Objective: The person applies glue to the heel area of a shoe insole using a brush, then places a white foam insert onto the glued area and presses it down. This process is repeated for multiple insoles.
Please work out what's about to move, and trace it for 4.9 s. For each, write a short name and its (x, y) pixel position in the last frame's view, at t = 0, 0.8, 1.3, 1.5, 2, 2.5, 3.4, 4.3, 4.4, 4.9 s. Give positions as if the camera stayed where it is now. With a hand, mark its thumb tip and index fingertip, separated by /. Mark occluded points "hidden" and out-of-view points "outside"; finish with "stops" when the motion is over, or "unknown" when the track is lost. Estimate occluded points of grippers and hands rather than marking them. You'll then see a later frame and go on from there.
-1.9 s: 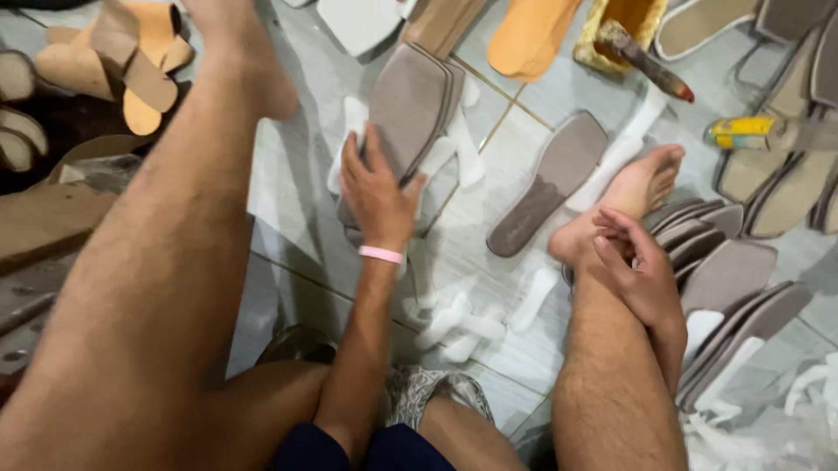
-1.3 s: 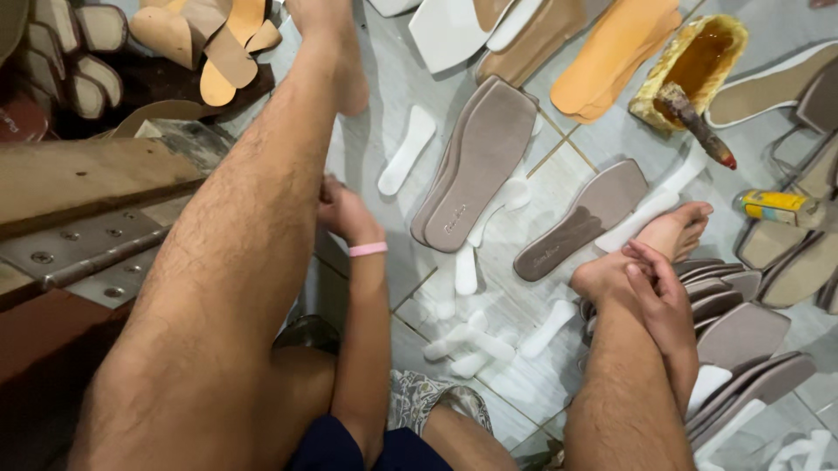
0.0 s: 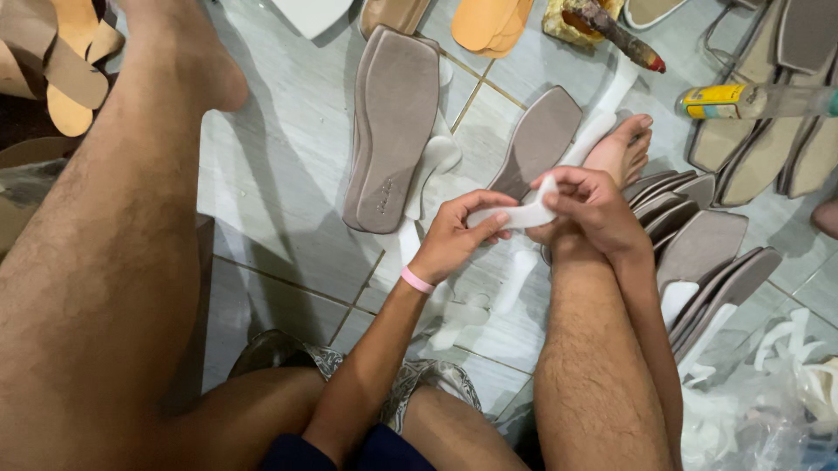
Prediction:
stack of grey insoles: (392, 128) (356, 126) (298, 132) stops
white foam insert: (517, 213) (517, 210) (526, 208) (523, 207) (531, 206) (527, 227) (527, 240) (516, 279) (492, 294) (386, 343)
white foam insert: hidden (403, 78) (403, 78) (403, 78) (403, 78) (403, 78) (389, 123) (453, 213) (457, 222) (447, 265)
white foam insert: outside outside outside outside (425, 120) (389, 166) hidden (431, 275) (430, 283) hidden
left hand: (504, 218)/(513, 203) (370, 191)/(309, 158) (341, 98)/(297, 61) (359, 19)/outside (406, 133)/(411, 89) (395, 174)/(398, 153) (405, 147)/(372, 122) (435, 261)/(440, 216) (435, 268)/(442, 219) (433, 260)/(471, 235)
right hand: (543, 194)/(532, 184) (552, 177)/(547, 150) (541, 180)/(540, 142) (543, 177)/(539, 139) (541, 177)/(527, 152) (548, 183)/(533, 157) (540, 193)/(526, 171) (517, 228)/(513, 193) (498, 243)/(493, 208) (453, 308)/(430, 277)

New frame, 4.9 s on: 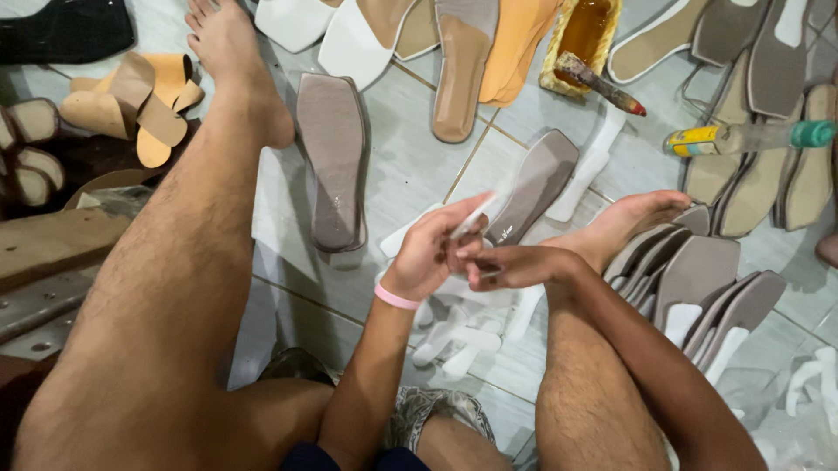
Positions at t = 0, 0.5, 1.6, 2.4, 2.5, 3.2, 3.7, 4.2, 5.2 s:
red-tipped glue brush: (601, 84) (601, 84) (601, 84) (601, 84) (601, 84) (601, 84) (601, 84) (583, 91) (649, 57)
white foam insert: (474, 220) (521, 204) (522, 254) (528, 263) (529, 261) (512, 212) (426, 154) stops
left hand: (461, 213)/(496, 194) (491, 214)/(516, 231) (516, 229)/(514, 208) (494, 219)/(493, 216) (488, 213)/(485, 211) (445, 180)/(440, 159) (423, 173)/(393, 143) (578, 110)/(534, 46) (535, 117)/(524, 85)
right hand: (478, 284)/(455, 258) (542, 210)/(528, 200) (534, 243)/(524, 235) (529, 241)/(522, 247) (528, 240)/(522, 246) (524, 206)/(517, 198) (621, 108)/(609, 105) (645, 74)/(631, 73) (721, 50)/(711, 43)

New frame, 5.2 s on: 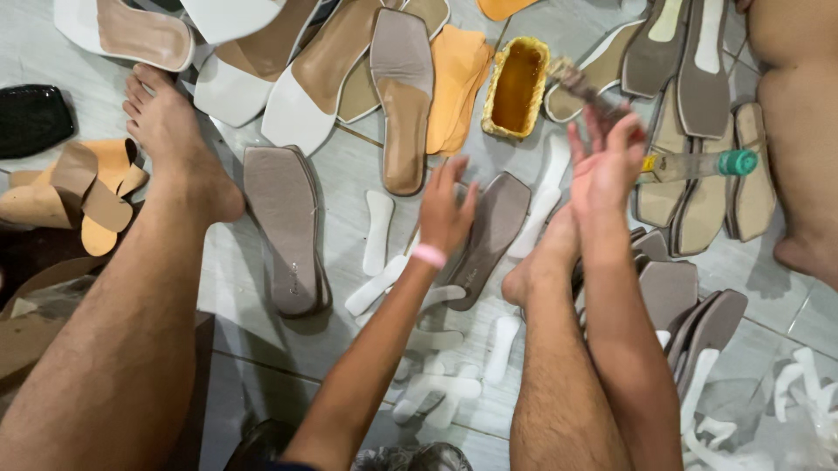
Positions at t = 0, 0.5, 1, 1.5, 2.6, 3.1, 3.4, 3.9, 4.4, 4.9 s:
single grey insole: (487, 239) (487, 239) (482, 233) (469, 221) (462, 211) stops
red-tipped glue brush: (592, 96) (595, 54) (560, 93) (526, 106) (626, 74) (513, 219) (494, 212) (476, 262) (475, 276) (473, 270)
left hand: (476, 187)/(462, 158) (431, 306)/(425, 259) (465, 313)/(463, 262) (468, 296)/(458, 253) (470, 295)/(452, 252) (467, 281)/(439, 242) (466, 283)/(438, 244) (463, 287)/(435, 248) (461, 291)/(431, 252) (456, 294)/(423, 259)
right hand: (636, 118)/(628, 109) (631, 44)/(621, 43) (563, 81)/(571, 65) (529, 104)/(536, 90) (619, 94)/(627, 85) (523, 213)/(524, 201) (492, 222)/(495, 205) (477, 269)/(472, 253) (469, 281)/(465, 261) (463, 268)/(460, 255)

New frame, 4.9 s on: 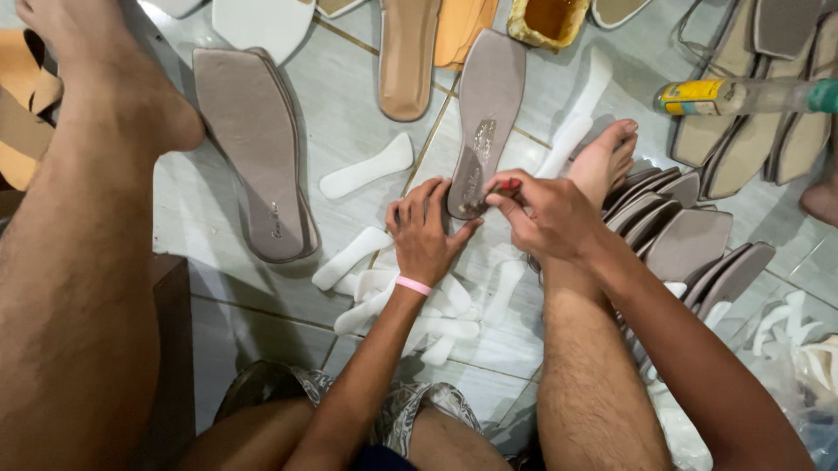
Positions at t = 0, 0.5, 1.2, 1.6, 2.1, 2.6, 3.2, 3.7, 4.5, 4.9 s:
red-tipped glue brush: (494, 195) (506, 140) (499, 136) (484, 189) (487, 219) (481, 211) (508, 135) (491, 140) (495, 154) (486, 193)
right hand: (496, 194)/(493, 178) (508, 150)/(514, 129) (494, 147)/(500, 127) (494, 199)/(486, 180) (489, 233)/(483, 211) (487, 213)/(487, 190) (506, 143)/(511, 121) (490, 154)/(493, 134) (501, 174)/(498, 159) (506, 204)/(486, 194)

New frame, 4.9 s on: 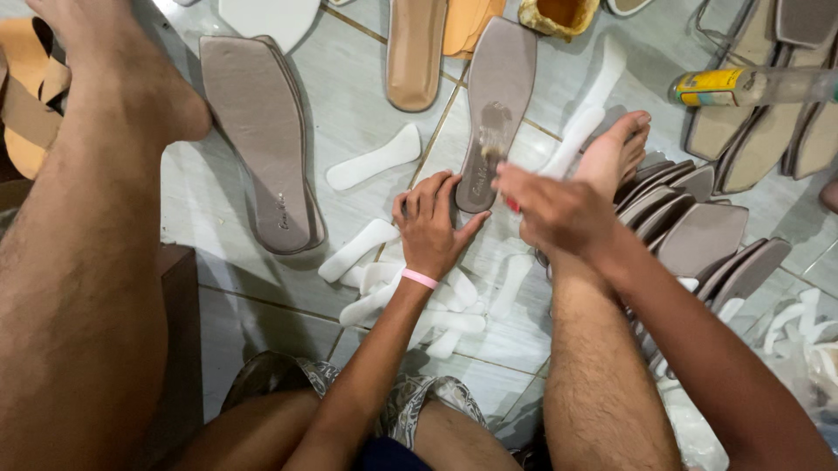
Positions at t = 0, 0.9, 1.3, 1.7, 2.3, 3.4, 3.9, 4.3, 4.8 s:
red-tipped glue brush: (501, 178) (498, 191) (483, 226) (493, 213) (499, 210) (498, 200) (504, 173) (514, 115) (528, 108)
right hand: (521, 190)/(501, 179) (507, 207)/(494, 191) (494, 233)/(482, 220) (510, 224)/(493, 200) (509, 221)/(500, 197) (502, 207)/(499, 185) (507, 177)/(506, 153) (506, 132)/(512, 110) (539, 106)/(543, 93)

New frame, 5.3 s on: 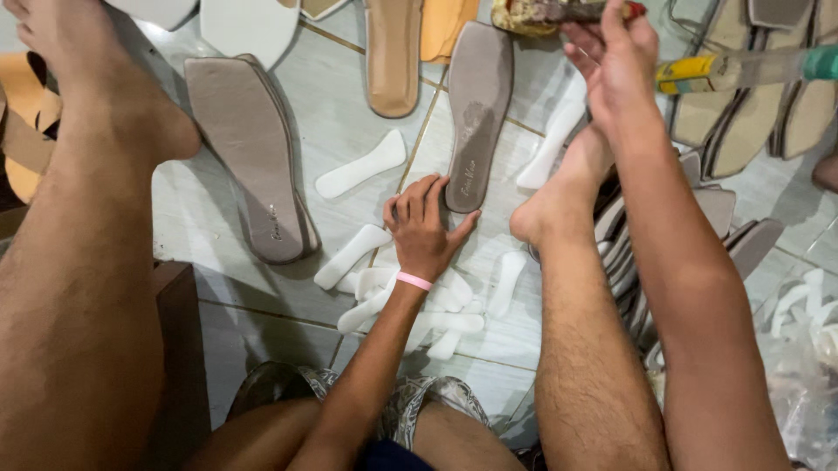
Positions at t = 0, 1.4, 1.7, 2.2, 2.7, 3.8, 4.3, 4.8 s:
red-tipped glue brush: (583, 10) (556, 14) (556, 14) (556, 14) hidden hidden hidden hidden
white foam insert: (361, 165) (361, 165) (361, 165) (451, 169) (503, 159) (465, 159) stops
left hand: (475, 214)/(444, 179) (476, 217)/(443, 181) (382, 187)/(358, 167) (439, 203)/(414, 157) (470, 220)/(421, 181) (449, 222)/(445, 214) (442, 222)/(451, 203) (441, 223)/(450, 203)
right hand: outside outside (640, 42)/(634, 32) (514, 162)/(502, 155) (516, 135)/(517, 114) (474, 135)/(472, 110) (474, 135)/(472, 111) (478, 139)/(479, 109)

